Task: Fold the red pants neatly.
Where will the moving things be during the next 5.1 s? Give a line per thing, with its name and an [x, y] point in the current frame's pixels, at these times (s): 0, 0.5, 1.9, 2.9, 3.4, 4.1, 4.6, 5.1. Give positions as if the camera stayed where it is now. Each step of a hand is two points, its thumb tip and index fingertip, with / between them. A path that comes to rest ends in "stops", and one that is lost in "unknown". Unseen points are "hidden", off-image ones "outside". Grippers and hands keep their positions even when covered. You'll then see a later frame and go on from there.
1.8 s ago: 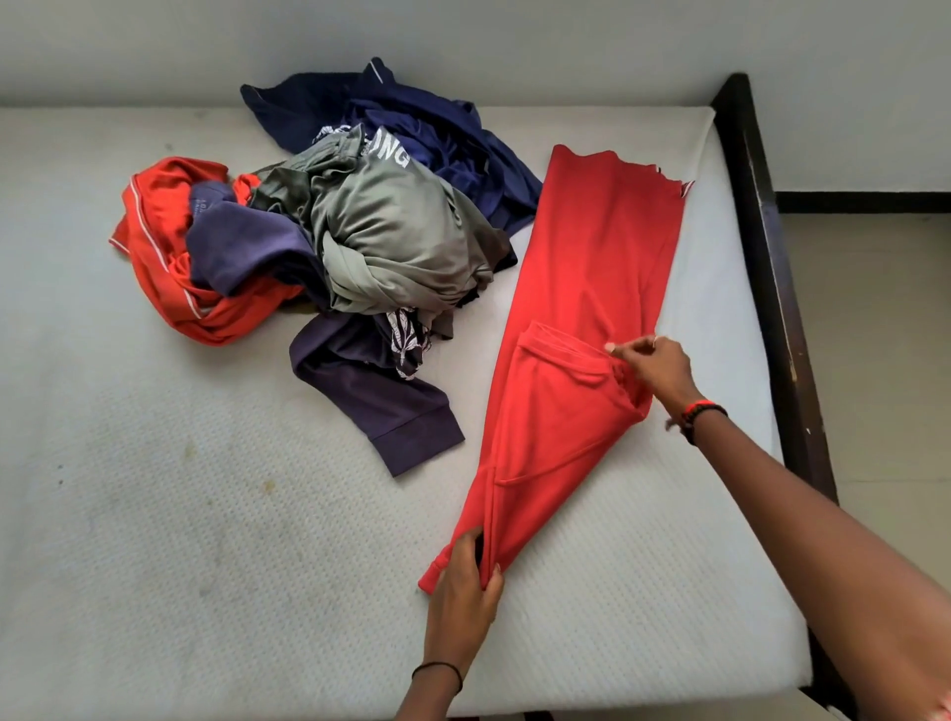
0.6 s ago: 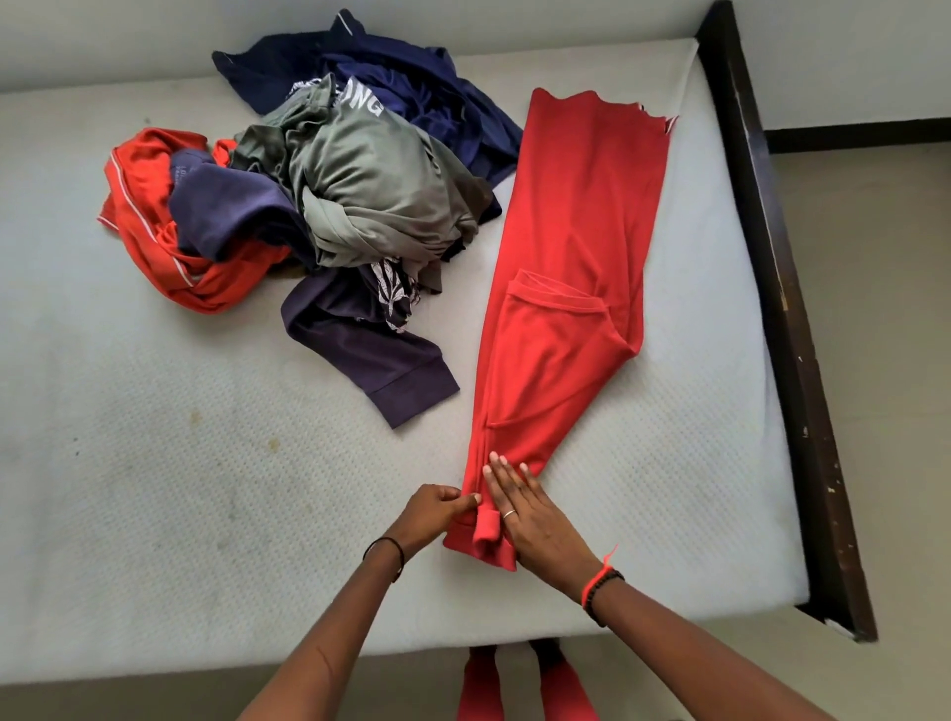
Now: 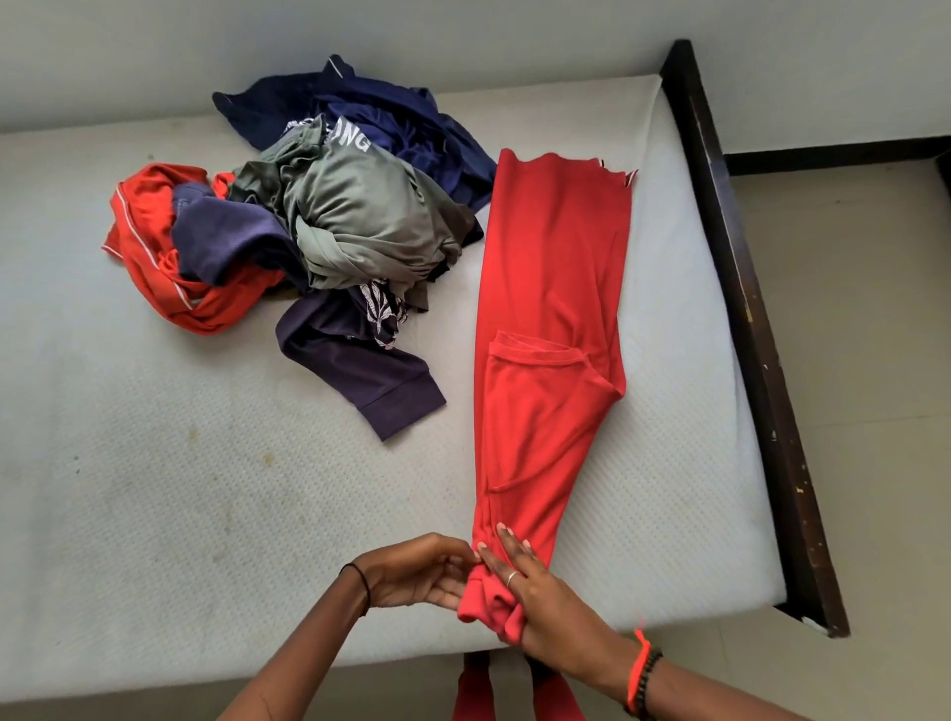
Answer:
red garment: [548, 357] [553, 356] [553, 330] [550, 403] [553, 383] [546, 378] [546, 369] [549, 378]
left hand: [479, 563]/[494, 581] [522, 421]/[532, 466] [484, 449]/[520, 408] [514, 515]/[502, 509] [523, 402]/[498, 375] [506, 417]/[479, 393] [494, 440]/[524, 395] [499, 446]/[525, 393]
right hand: [483, 602]/[475, 534] [545, 528]/[533, 510] [561, 470]/[545, 421] [585, 552]/[584, 543] [578, 378]/[576, 371] [562, 384]/[568, 364] [575, 487]/[569, 409] [593, 467]/[572, 409]

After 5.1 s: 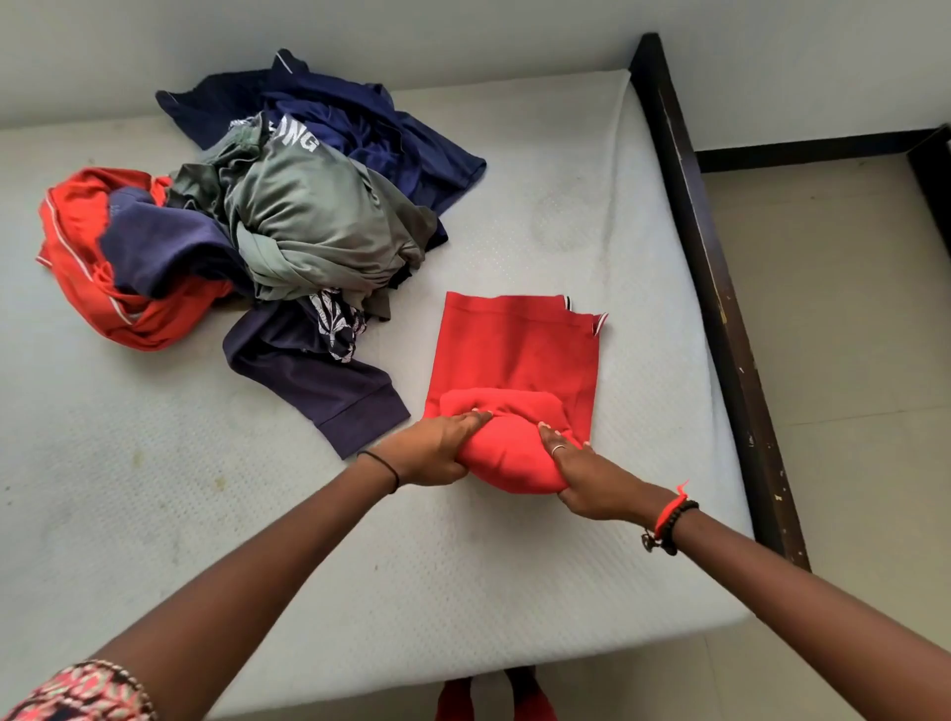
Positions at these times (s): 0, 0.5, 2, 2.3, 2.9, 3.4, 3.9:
red garment: [516, 389] [516, 382] [517, 354] [517, 358] [514, 357] [537, 364] [645, 318]
left hand: [462, 464]/[490, 405] [476, 358]/[468, 343] [426, 394]/[428, 397] [419, 391]/[422, 392] [508, 373]/[496, 384] [518, 366]/[519, 354] [619, 300]/[611, 295]
right hand: [563, 483]/[541, 421] [583, 372]/[567, 370] [569, 407]/[578, 401] [576, 415]/[585, 412] [509, 326]/[522, 306] [566, 339]/[544, 362] [677, 291]/[655, 298]

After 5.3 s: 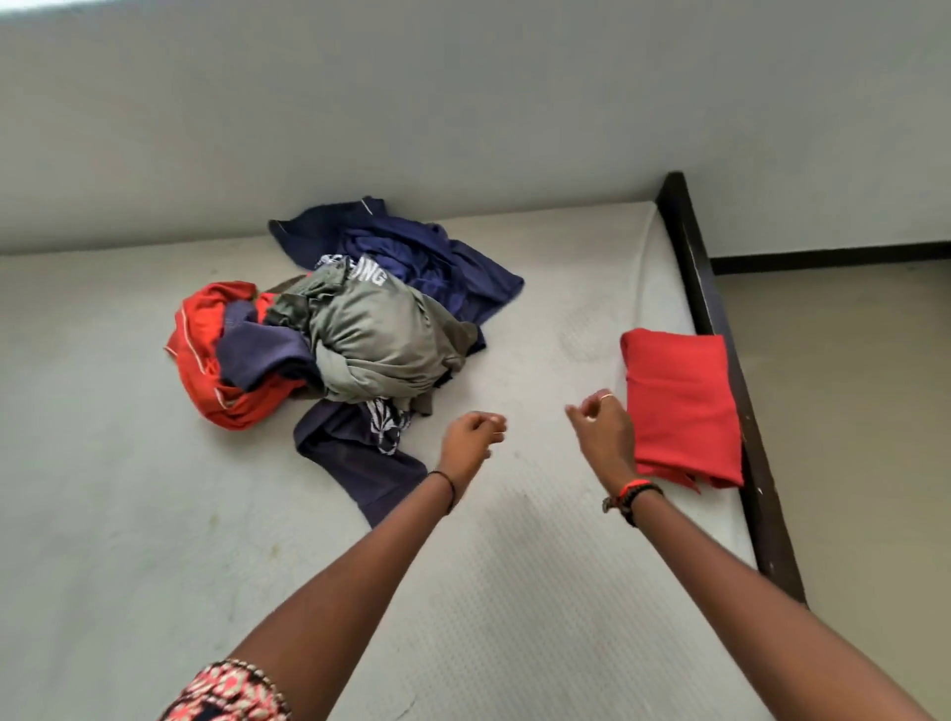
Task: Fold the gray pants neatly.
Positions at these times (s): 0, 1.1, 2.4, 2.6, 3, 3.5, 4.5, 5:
gray-green T-shirt with white lettering: [379, 334] [335, 308] [222, 48] outside hidden hidden hidden hidden
left hand: [495, 421]/[507, 421] [304, 343]/[298, 347] unknown
right hand: [570, 410]/[580, 414] [337, 329]/[335, 326] unknown

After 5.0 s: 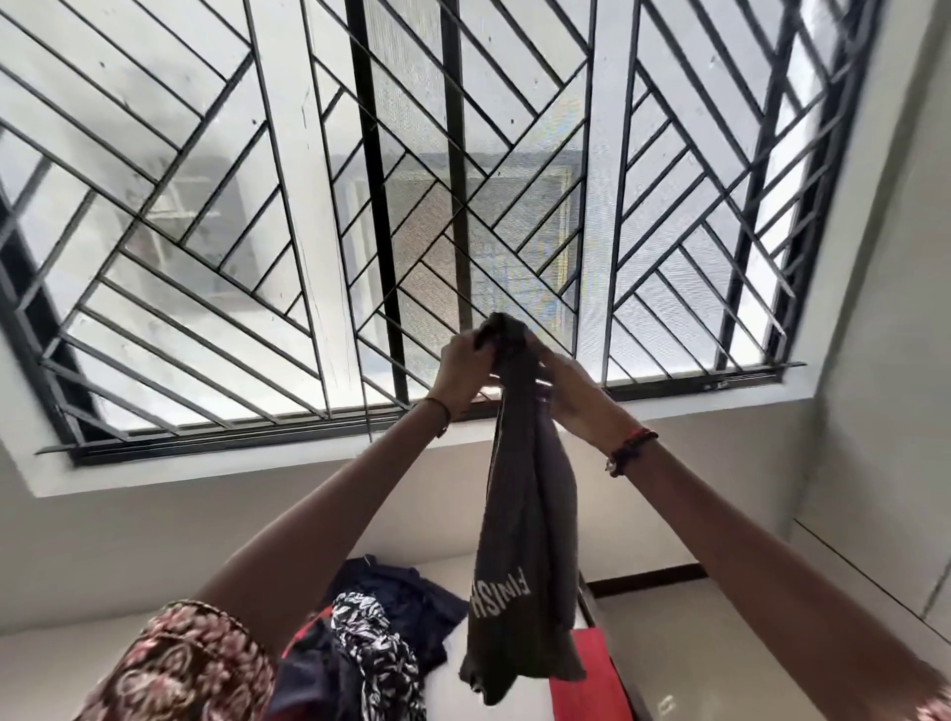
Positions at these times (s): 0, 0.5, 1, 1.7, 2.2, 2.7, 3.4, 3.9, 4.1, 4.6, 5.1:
gray-green T-shirt with white lettering: [523, 528] [497, 469] [493, 465] [551, 565] [552, 526] [498, 530] [544, 583] [518, 577] [510, 569] [507, 556] [500, 547]
left hand: [497, 343]/[501, 362] [468, 307]/[465, 311] [439, 265]/[446, 271] [533, 467]/[533, 491] [525, 437]/[523, 449] [516, 399]/[526, 394] [521, 444]/[523, 447] [501, 425]/[505, 431] [502, 418]/[511, 427] [523, 403]/[516, 412] [449, 372]/[456, 375]
right hand: [523, 340]/[508, 361] [552, 368]/[543, 368] [532, 460]/[538, 467] [539, 375]/[522, 382] [561, 368]/[563, 373] [504, 540]/[511, 530] [527, 433]/[517, 430] [540, 426]/[541, 420] [536, 420]/[537, 416] [531, 410]/[528, 414] [563, 466]/[574, 486]

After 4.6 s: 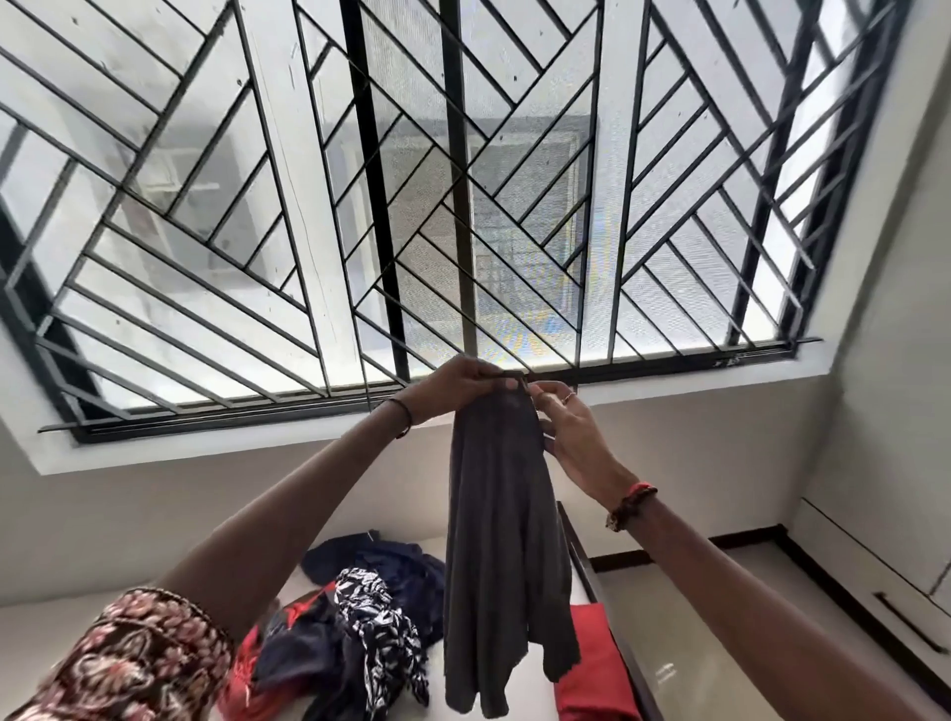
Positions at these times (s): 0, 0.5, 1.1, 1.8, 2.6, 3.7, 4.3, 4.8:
gray-green T-shirt with white lettering: [502, 543] [494, 534] [507, 532] [497, 509] [500, 532] [488, 509] [447, 481] [451, 459]
left hand: [520, 383]/[513, 393] [441, 350]/[449, 353] [428, 393]/[413, 401] [408, 378]/[392, 380] [470, 356]/[477, 362] [482, 321]/[481, 330] [452, 263]/[458, 265] [448, 237]/[452, 243]
right hand: [529, 390]/[525, 395] [562, 449]/[573, 471] [589, 403]/[600, 399] [582, 367]/[582, 357] [497, 350]/[503, 359] [494, 369]/[491, 351] [544, 451]/[529, 401] [537, 466]/[530, 470]

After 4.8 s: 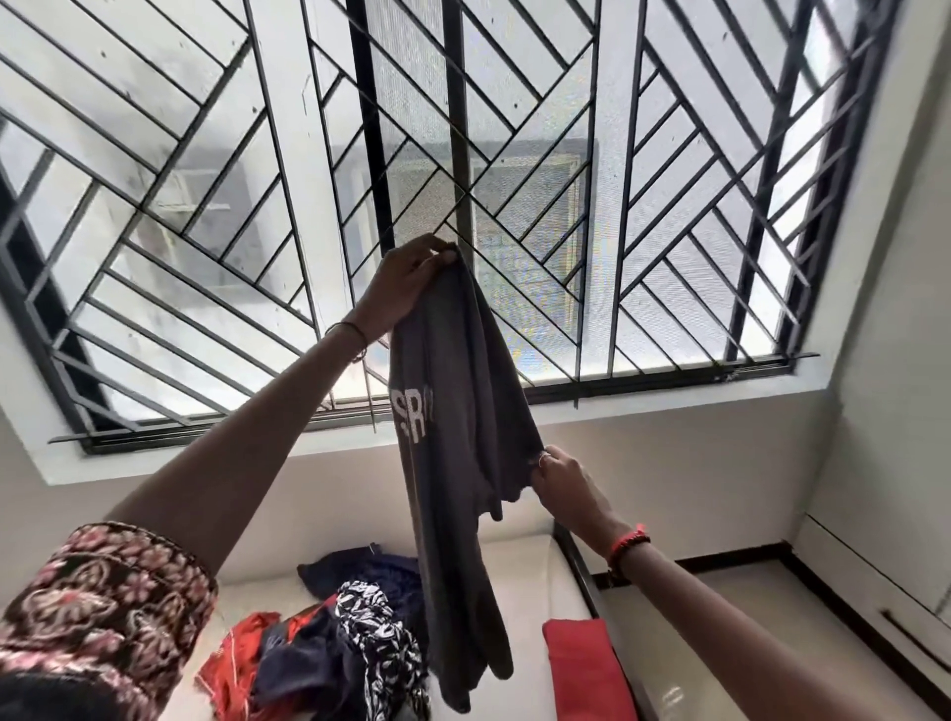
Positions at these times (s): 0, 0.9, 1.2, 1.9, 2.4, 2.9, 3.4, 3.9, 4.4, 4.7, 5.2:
gray-green T-shirt with white lettering: [453, 464] [426, 497] [420, 505] [460, 514] [462, 515] [456, 581] [472, 466] [482, 546] outside outside outside
left hand: [451, 254]/[454, 259] [382, 278]/[387, 284] [366, 312]/[365, 314] [361, 337]/[361, 340] [385, 342]/[390, 359] [404, 424]/[407, 428] [409, 359]/[407, 360] [411, 597]/[405, 594] outside outside outside
right hand: [536, 473]/[530, 477] [528, 517]/[549, 512] [572, 480]/[582, 489] [606, 419]/[598, 412] [605, 441]/[594, 425] [599, 508]/[591, 502] [573, 417]/[570, 399] [587, 561]/[582, 545] outside outside outside

